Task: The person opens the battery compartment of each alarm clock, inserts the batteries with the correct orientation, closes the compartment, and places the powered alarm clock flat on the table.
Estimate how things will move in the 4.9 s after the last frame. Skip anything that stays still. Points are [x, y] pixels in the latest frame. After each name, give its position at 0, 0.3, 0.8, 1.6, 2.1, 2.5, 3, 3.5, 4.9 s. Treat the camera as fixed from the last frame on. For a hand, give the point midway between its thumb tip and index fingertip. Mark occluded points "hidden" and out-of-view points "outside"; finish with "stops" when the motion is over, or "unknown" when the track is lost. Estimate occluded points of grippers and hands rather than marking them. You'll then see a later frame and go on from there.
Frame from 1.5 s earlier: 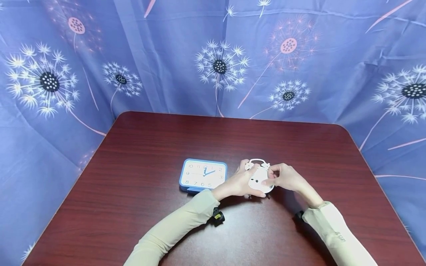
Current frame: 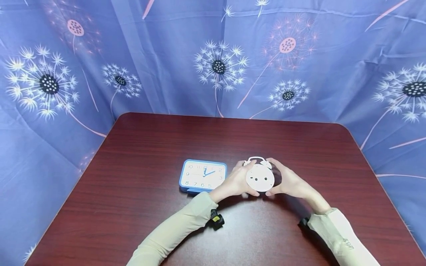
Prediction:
black alarm clock with white back: [260, 176] [260, 175] [260, 172] [263, 169] [264, 166] [267, 164] stops
left hand: [259, 177] [260, 176] [260, 172] [262, 168] [263, 165] [264, 163] stops
right hand: [267, 177] [267, 176] [268, 173] [273, 169] [274, 167] [276, 165] [276, 164] [275, 165] [278, 162]

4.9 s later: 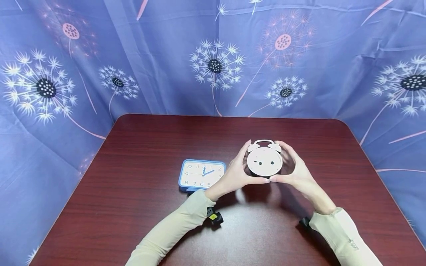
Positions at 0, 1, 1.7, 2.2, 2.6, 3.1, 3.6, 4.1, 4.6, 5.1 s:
right hand: [275, 160] [271, 160] [269, 160] [271, 160] [270, 162] [270, 164] [270, 164] [270, 165] [265, 171] [265, 170]

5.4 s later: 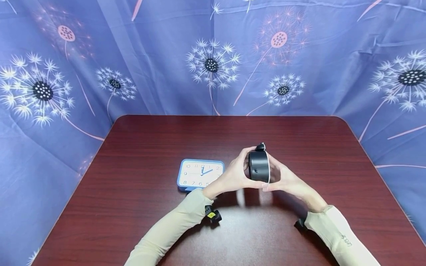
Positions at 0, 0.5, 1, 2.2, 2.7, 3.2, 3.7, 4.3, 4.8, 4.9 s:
black alarm clock with white back: [259, 165] [260, 167] [262, 169] [264, 170] [263, 172] [264, 174] [262, 175] stops
left hand: [264, 166] [266, 166] [265, 168] [263, 173] [263, 172] [264, 176] [261, 178] [260, 179] stops
right hand: [265, 167] [270, 166] [262, 169] [268, 170] [268, 169] [269, 173] [267, 175] [265, 177] stops

